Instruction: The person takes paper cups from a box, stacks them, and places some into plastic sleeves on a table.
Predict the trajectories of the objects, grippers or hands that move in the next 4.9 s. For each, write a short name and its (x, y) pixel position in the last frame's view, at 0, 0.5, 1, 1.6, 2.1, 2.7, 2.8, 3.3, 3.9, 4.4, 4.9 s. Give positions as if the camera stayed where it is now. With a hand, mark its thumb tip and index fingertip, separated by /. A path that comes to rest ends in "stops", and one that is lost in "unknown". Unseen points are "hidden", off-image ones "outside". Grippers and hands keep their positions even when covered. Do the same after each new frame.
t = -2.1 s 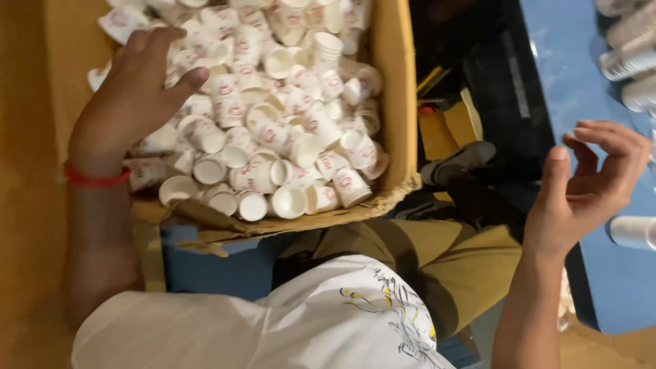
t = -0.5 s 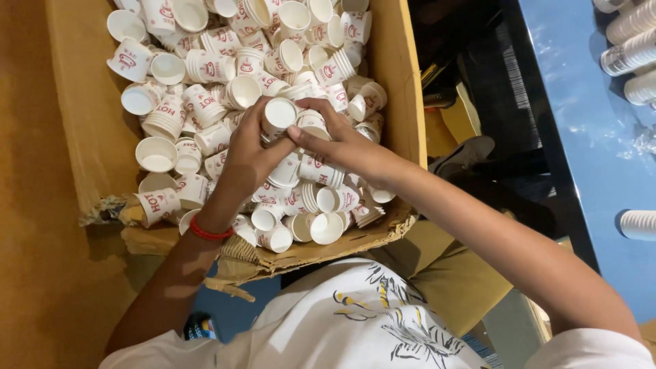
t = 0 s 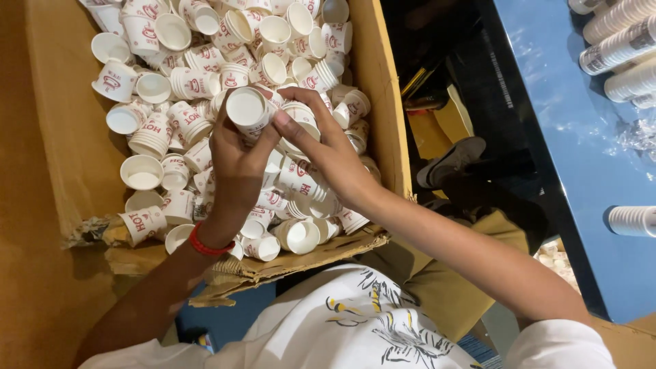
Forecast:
tall stack of paper cups: (632, 220) (632, 220) (632, 220) (632, 220) (632, 220) (632, 220) (632, 220) (626, 242) (641, 245) (640, 245) (646, 244)
short stack of paper cups: (249, 111) (345, 112) (575, 127) outside (654, 129) (618, 172) (655, 213) hidden hidden hidden hidden
short stack of paper cups: (298, 123) (415, 114) (621, 140) outside outside outside outside outside hidden hidden hidden
short stack of paper cups: (303, 178) (400, 197) outside outside outside outside outside outside outside outside outside
left hand: (279, 124)/(269, 102) (385, 126)/(380, 68) unknown
right hand: (283, 121)/(280, 99) (412, 131)/(401, 77) outside outside outside outside outside outside outside outside outside

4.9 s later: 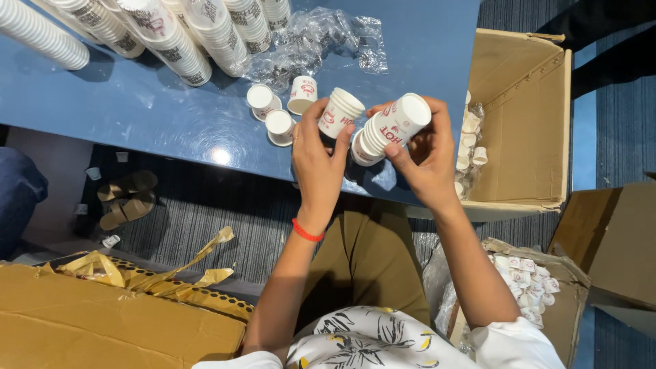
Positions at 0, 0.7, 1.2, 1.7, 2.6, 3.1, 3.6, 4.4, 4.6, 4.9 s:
tall stack of paper cups: (371, 144) (387, 134) (380, 130) (380, 133) (380, 133) (380, 133) (380, 133) (380, 133) (380, 133) (387, 131)
clear plastic sleeve: (361, 41) (361, 41) (361, 41) (363, 32) (423, 182) (442, 211) (445, 211) (428, 148) (392, 150) (400, 144)
left hand: (351, 126)/(327, 101) (403, 148)/(402, 98) (401, 151)/(379, 110) (332, 144)/(341, 116) (410, 210)/(396, 172) (392, 238)/(413, 227) (333, 195)/(372, 206) (357, 137)/(359, 103) (350, 146)/(359, 106) (349, 151)/(357, 120)
right hand: (386, 144)/(406, 106) (372, 156)/(386, 120) (411, 125)/(417, 96) (389, 63)/(375, 39) (436, 220)/(437, 217) (451, 217)/(426, 212) (452, 211)/(435, 194) (417, 122)/(419, 102) (407, 123)/(402, 109) (395, 146)/(394, 131)

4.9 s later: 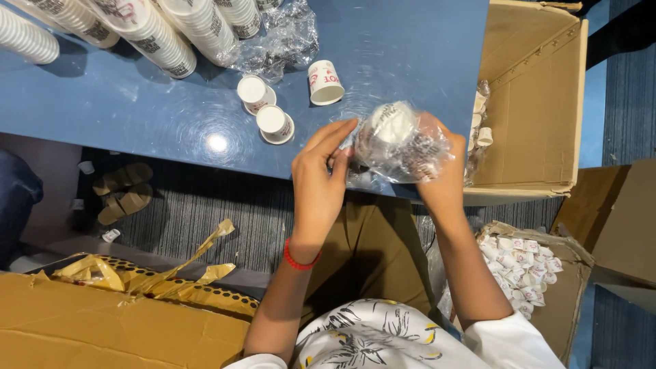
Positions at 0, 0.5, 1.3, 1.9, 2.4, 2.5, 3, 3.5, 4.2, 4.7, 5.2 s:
tall stack of paper cups: (385, 133) (388, 136) (400, 143) (409, 166) (366, 191) (373, 188) (188, 168) (102, 50) (116, 58) stops
white paper cup with red print: (325, 83) (325, 83) (325, 83) (325, 83) (325, 83) (325, 83) (325, 83) (325, 83) (312, 85) (390, 146) (420, 146)
few nested paper cups: (255, 93) (255, 93) (255, 93) (255, 93) (255, 93) (255, 93) (255, 93) (255, 93) (251, 92) (357, 144) (355, 155)
few nested paper cups: (274, 123) (274, 123) (274, 123) (274, 123) (274, 123) (274, 123) (274, 123) (274, 123) (278, 122) (359, 166) (340, 180)
clear plastic sleeve: (400, 146) (380, 113) (399, 145) (408, 168) (367, 191) (373, 187) (193, 166) (103, 50) (113, 56) stops
left hand: (345, 154)/(353, 121) (388, 185)/(369, 160) (422, 211)/(414, 191) (418, 191)/(416, 180) (367, 208)/(325, 166) (359, 225)/(330, 197) (213, 171)/(138, 168) (134, 61)/(48, 54) (288, 114)/(266, 95) (357, 163)/(359, 143) (357, 180)/(335, 164)
right hand: (394, 147)/(393, 131) (397, 193)/(404, 158) (437, 185)/(441, 179) (393, 201)/(414, 177) (373, 223)/(402, 189) (376, 224)/(403, 188) (342, 236)/(349, 196) (353, 199)/(350, 181) (297, 122)/(289, 94) (379, 157)/(376, 131) (416, 155)/(433, 144)

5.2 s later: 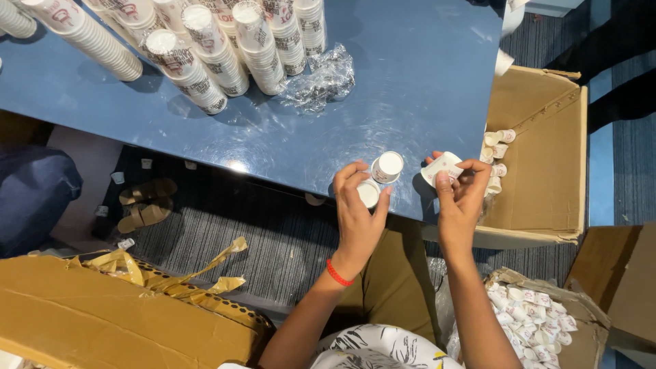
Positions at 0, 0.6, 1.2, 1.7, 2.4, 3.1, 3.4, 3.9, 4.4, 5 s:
few nested paper cups: (387, 167) (401, 158) (396, 158) (385, 139) stops
few nested paper cups: (367, 194) (375, 171) hidden hidden hidden hidden hidden hidden hidden hidden
left hand: (387, 190)/(370, 173) (402, 174)/(367, 148) (408, 169)/(375, 129) (341, 368)/(313, 306) outside outside outside outside outside outside
right hand: (442, 172)/(458, 164) (396, 168)/(425, 142) (396, 174)/(434, 124) (335, 256)/(351, 223) outside (43, 363)/(42, 313) (45, 357)/(59, 305) outside/(64, 325) outside/(51, 361) outside/(26, 367)

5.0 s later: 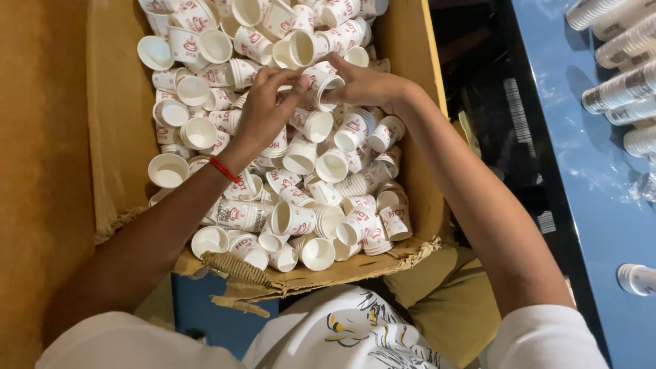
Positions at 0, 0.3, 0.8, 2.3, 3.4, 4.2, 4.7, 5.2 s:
bunch of paper cups: (320, 84) (328, 79) (331, 104) (348, 104) outside outside outside outside
left hand: (306, 85)/(301, 78) (315, 75)/(309, 77) (317, 127)/(298, 82) (348, 134)/(340, 81) (647, 326)/outside outside outside outside
right hand: (326, 102)/(333, 52) (332, 99)/(347, 50) (329, 121)/(345, 76) (339, 113)/(365, 78) outside outside outside outside

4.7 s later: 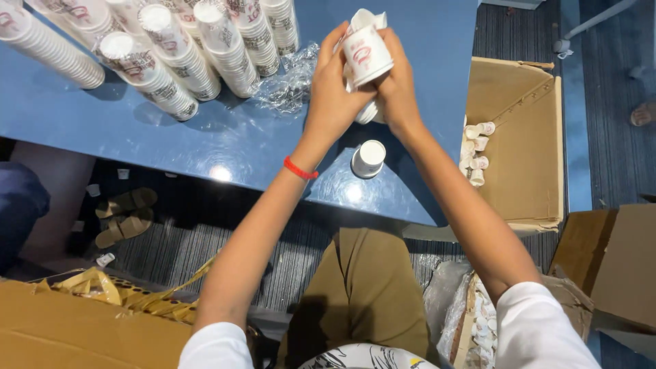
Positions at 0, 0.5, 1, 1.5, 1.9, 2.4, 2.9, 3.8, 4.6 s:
few nested paper cups: (368, 158) (368, 158) (368, 158) (368, 158) (368, 158) (368, 158) (368, 158) (363, 166) (350, 170)
bunch of paper cups: (366, 62) (334, 84) (335, 98) stops
short stack of paper cups: hidden (328, 148) (328, 163) (316, 171) (370, 159) hidden hidden hidden hidden
white paper cup with red print: hidden hidden (366, 105) (396, 97) (405, 119) (368, 166) hidden hidden hidden
few nested paper cups: (367, 55) (332, 112) (341, 131) (341, 131) (341, 131) (341, 131) (334, 120) (341, 120) (349, 164)
left hand: (379, 84)/(360, 32) (347, 134)/(318, 86) (344, 169)/(323, 134) (341, 185)/(311, 156) (381, 176)/(372, 132) (363, 197)/(349, 156) (348, 144)/(345, 116) (378, 175)/(359, 143) (358, 183)/(342, 134)
right hand: (366, 61)/(366, 40) (352, 114)/(356, 64) (370, 111)/(371, 87) (403, 102)/(418, 91) (411, 128)/(426, 103) (381, 176)/(387, 155) (381, 162)/(387, 139) (355, 148)/(344, 113) (350, 166)/(339, 139)

